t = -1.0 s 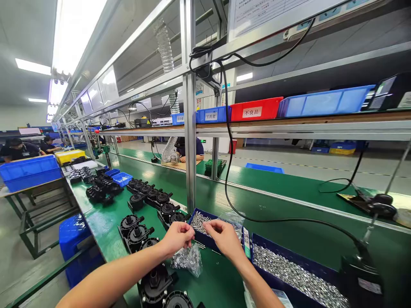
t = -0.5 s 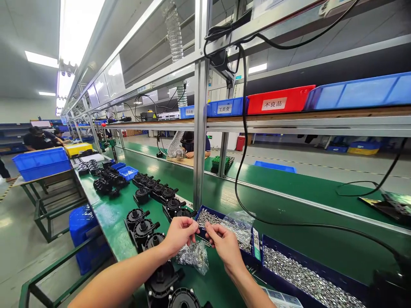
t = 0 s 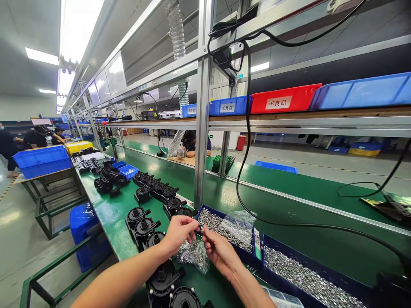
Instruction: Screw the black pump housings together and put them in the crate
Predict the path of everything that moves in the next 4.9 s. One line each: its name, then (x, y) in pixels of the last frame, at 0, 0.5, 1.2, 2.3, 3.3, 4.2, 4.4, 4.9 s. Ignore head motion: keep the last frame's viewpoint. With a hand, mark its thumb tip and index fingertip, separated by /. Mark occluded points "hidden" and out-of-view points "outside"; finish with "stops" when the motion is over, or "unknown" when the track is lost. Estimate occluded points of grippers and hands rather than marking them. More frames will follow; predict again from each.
silver screw: (200, 228) (186, 218) hidden hidden hidden hidden hidden hidden
left hand: (201, 221)/(199, 230) (131, 245)/(135, 251) (121, 264)/(128, 273) (129, 254)/(135, 245) (133, 240)/(140, 239) (136, 239)/(143, 240) (135, 238)/(142, 239) (137, 248)/(142, 236)
right hand: (200, 224)/(203, 234) (181, 214)/(189, 225) (153, 226)/(154, 229) (135, 249)/(137, 243) (139, 243)/(140, 247) (141, 242)/(142, 247) (141, 245)/(140, 247) (142, 244)/(142, 242)

